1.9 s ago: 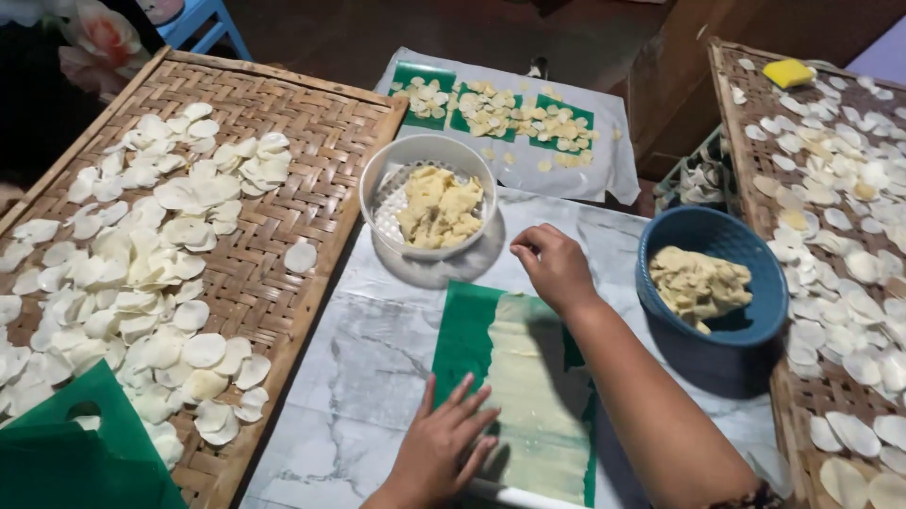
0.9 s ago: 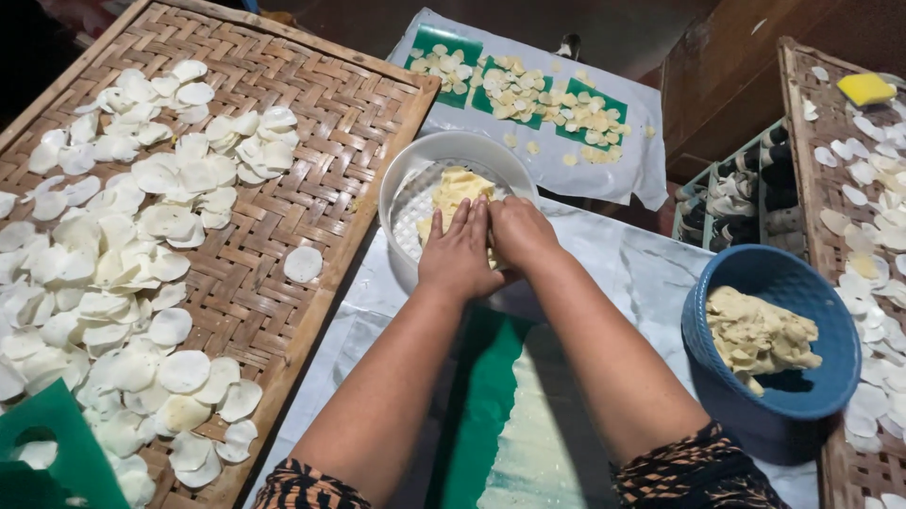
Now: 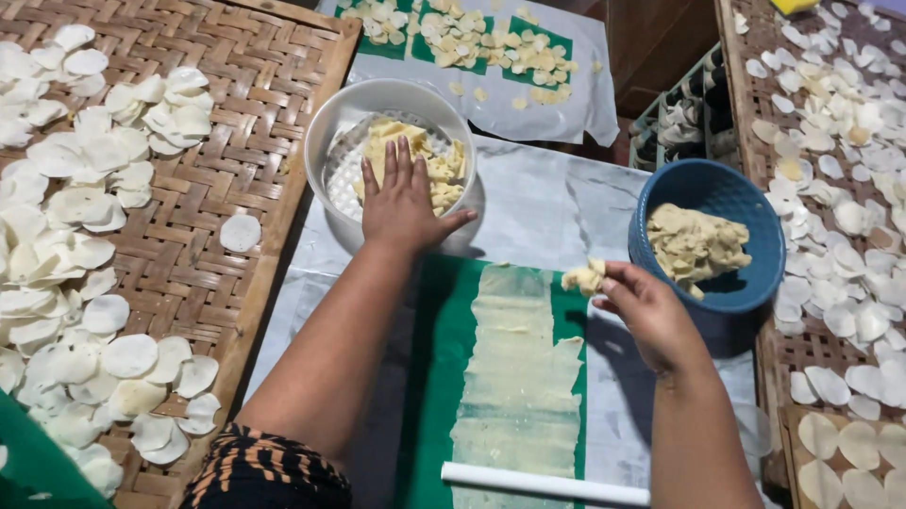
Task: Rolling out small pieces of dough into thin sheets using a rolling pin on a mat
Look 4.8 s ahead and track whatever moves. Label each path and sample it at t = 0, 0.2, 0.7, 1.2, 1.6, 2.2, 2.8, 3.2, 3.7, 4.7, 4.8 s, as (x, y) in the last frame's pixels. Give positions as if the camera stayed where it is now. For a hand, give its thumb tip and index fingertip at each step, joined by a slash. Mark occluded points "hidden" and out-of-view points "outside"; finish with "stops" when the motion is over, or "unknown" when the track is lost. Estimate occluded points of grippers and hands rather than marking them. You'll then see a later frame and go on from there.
white rolling pin: (552, 486) (552, 486) (552, 486) (560, 473) (590, 348) (560, 350) (558, 341) (563, 364) (556, 376) (567, 401) (566, 386)
small piece of dough: (583, 279) (567, 326) (571, 339) (561, 324) stops
left hand: (473, 213)/(418, 159) (482, 224)/(435, 145) (562, 357)/(557, 310) (533, 334)/(522, 290) (548, 297)/(538, 256) (522, 324)/(515, 278) (533, 295)/(514, 250) (510, 345)/(522, 332) (523, 361)/(506, 316) (507, 391)/(495, 344) (512, 373)/(498, 325)
right hand: (605, 286)/(596, 266) (574, 329)/(573, 323) (578, 344)/(571, 332) (558, 479)/(565, 459) (580, 354)/(579, 330) (566, 346)/(593, 309) (566, 315)/(595, 283) (566, 371)/(584, 357) (564, 362)/(582, 327) (564, 419)/(589, 374) (561, 391)/(586, 351)

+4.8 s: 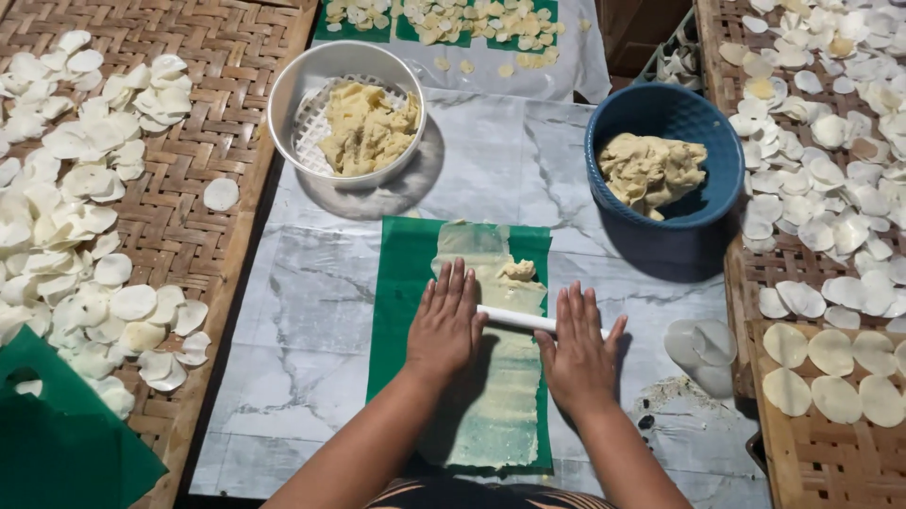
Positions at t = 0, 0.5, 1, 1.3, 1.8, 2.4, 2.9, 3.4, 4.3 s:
white rolling pin: (532, 321) (519, 269) (522, 262) (523, 249) (509, 276) (513, 252) (523, 265) (523, 279) (520, 247)
left hand: (486, 316)/(472, 272) (494, 207)/(474, 170) (485, 255)/(474, 216) (485, 227)/(478, 192) (504, 321)/(491, 270) (498, 355)/(489, 309) (489, 241)/(484, 208) (486, 257)/(481, 215) (491, 224)/(484, 193)
right hand: (536, 333)/(561, 293) (528, 222)/(552, 184) (530, 280)/(549, 239) (521, 242)/(549, 209) (519, 297)/(546, 256) (554, 275)/(531, 248) (531, 272)/(535, 235) (524, 299)/(547, 254) (535, 262)/(540, 225)

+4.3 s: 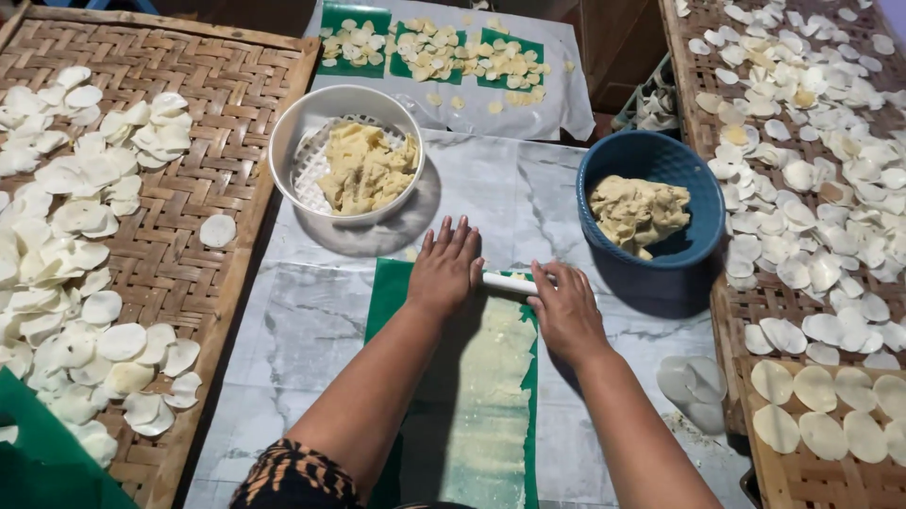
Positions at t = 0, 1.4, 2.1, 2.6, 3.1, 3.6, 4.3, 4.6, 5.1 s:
white rolling pin: (512, 284) (511, 295) (509, 300) (505, 288) (503, 290) (514, 281) (493, 301) (466, 385) (472, 455)
small piece of dough: (518, 274) (518, 274) (518, 274) (506, 271) (512, 263) (571, 307) (591, 484) outside outside
left hand: (483, 261)/(475, 230) (473, 262)/(460, 225) (479, 258)/(464, 223) (486, 235)/(465, 195) (485, 243)/(463, 205) (498, 238)/(485, 218) (484, 311)/(474, 295) (458, 395)/(448, 383) (457, 463)/(454, 439)
right hand: (527, 299)/(532, 263) (508, 285)/(537, 250) (502, 287)/(544, 245) (519, 280)/(520, 274) (511, 275)/(518, 272) (580, 309)/(581, 296) (595, 474)/(585, 443) (546, 499)/(547, 478) outside/(564, 493)

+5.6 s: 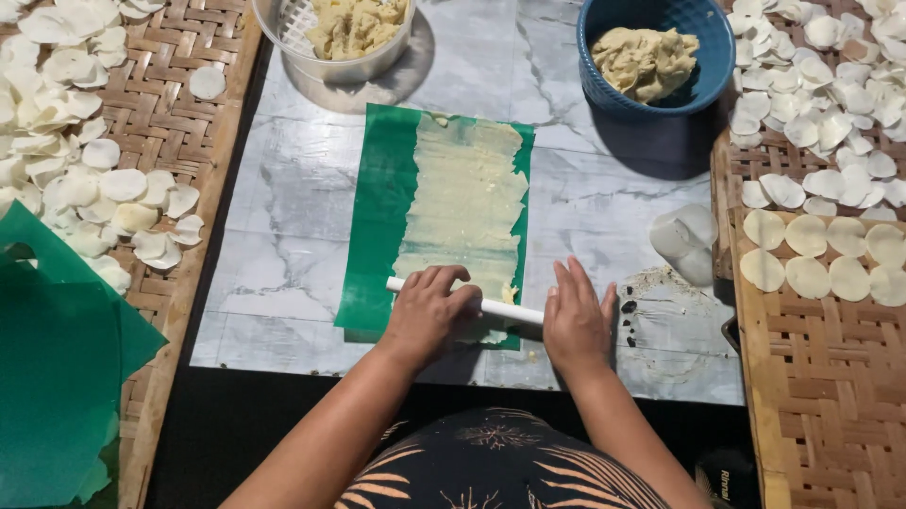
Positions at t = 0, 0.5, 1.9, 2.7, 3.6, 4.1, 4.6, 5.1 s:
white rolling pin: (490, 307) (492, 311) (493, 305) (496, 297) (487, 289) (486, 285) (484, 266) (479, 270)
left hand: (474, 304)/(478, 293) (476, 297)/(469, 261) (477, 276)/(461, 232) (467, 296)/(459, 254) (467, 270)/(459, 229) (468, 265)/(456, 218) (459, 249)/(439, 210) (458, 247)/(446, 203)
right hand: (553, 291)/(557, 263) (542, 297)/(558, 260) (532, 284)/(561, 247) (540, 311)/(566, 274) (534, 284)/(555, 251) (525, 282)/(552, 244) (530, 262)/(561, 234) (528, 269)/(554, 236)

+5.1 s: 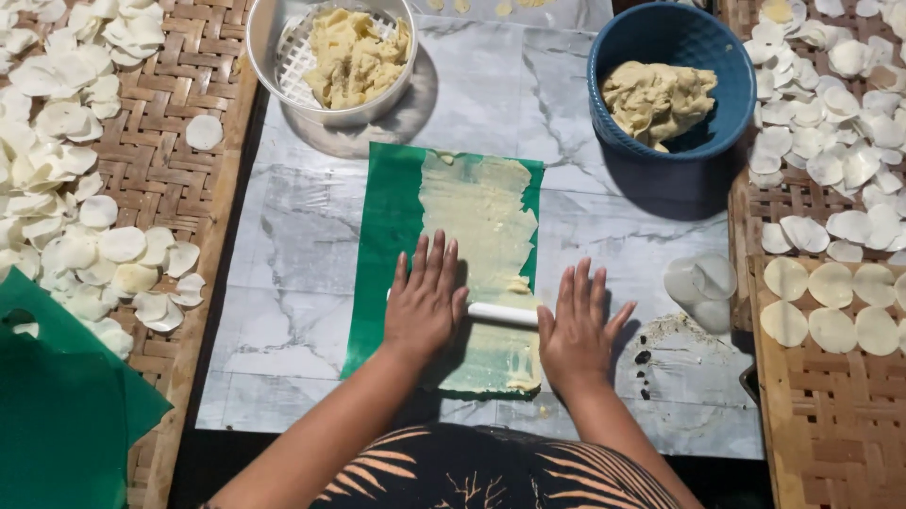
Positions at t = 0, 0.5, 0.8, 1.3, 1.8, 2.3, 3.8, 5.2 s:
white rolling pin: (490, 311) (493, 299) (493, 278) (496, 275) (495, 253) (499, 238) (500, 211) (505, 203)
left hand: (467, 289)/(454, 242) (475, 287)/(462, 238) (477, 252)/(465, 212) (494, 224)/(475, 172) (495, 218)/(488, 175) (477, 230)/(470, 186) (486, 189)/(476, 147) (515, 331)/(502, 267)
right hand: (541, 308)/(569, 272) (535, 301)/(565, 267) (543, 266)/(574, 241) (540, 269)/(575, 238) (529, 251)/(567, 225) (533, 259)/(568, 227) (524, 214)/(555, 181) (569, 318)/(574, 314)

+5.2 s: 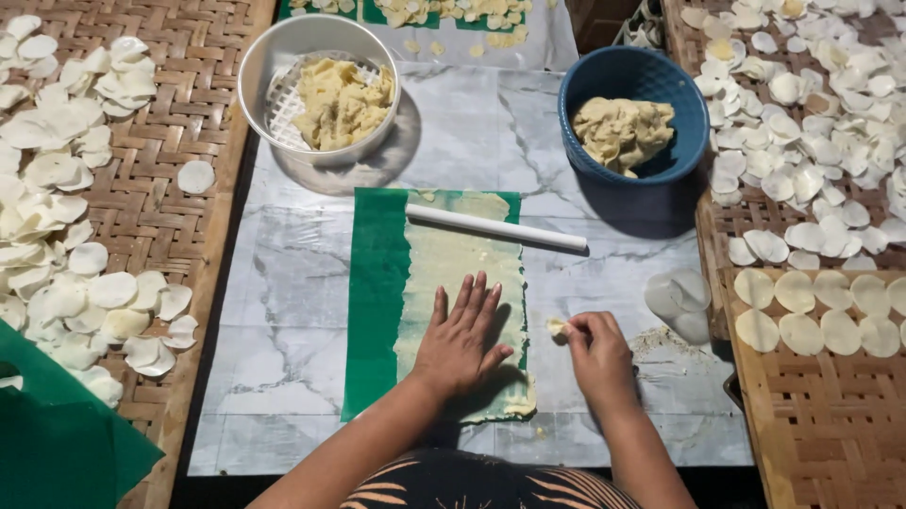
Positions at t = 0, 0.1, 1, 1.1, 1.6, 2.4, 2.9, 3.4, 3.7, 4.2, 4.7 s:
white rolling pin: (497, 228) (497, 228) (504, 224) (503, 234) (500, 245) (502, 256) (497, 250) (506, 227) (510, 224) (512, 244) (514, 218)
small piece of dough: (556, 328) (567, 292) (528, 226) (525, 227) (522, 230) hidden hidden hidden hidden hidden hidden
left hand: (514, 347)/(498, 287) (508, 335)/(492, 276) (479, 232)/(491, 204) (477, 236)/(485, 220) (476, 248)/(484, 235) (472, 259)/(484, 246) (474, 250)/(481, 242) (489, 232)/(488, 194) (499, 201)/(488, 168) (484, 248)/(475, 203) (489, 209)/(477, 173)
right hand: (564, 332)/(568, 328) (574, 301)/(579, 298) (533, 230)/(541, 226) (536, 232)/(540, 230) (528, 234)/(526, 227) (516, 239)/(513, 232) (524, 237)/(539, 250) (541, 225)/(557, 195) (546, 207)/(562, 182) (537, 255)/(555, 219) (510, 234)/(545, 201)

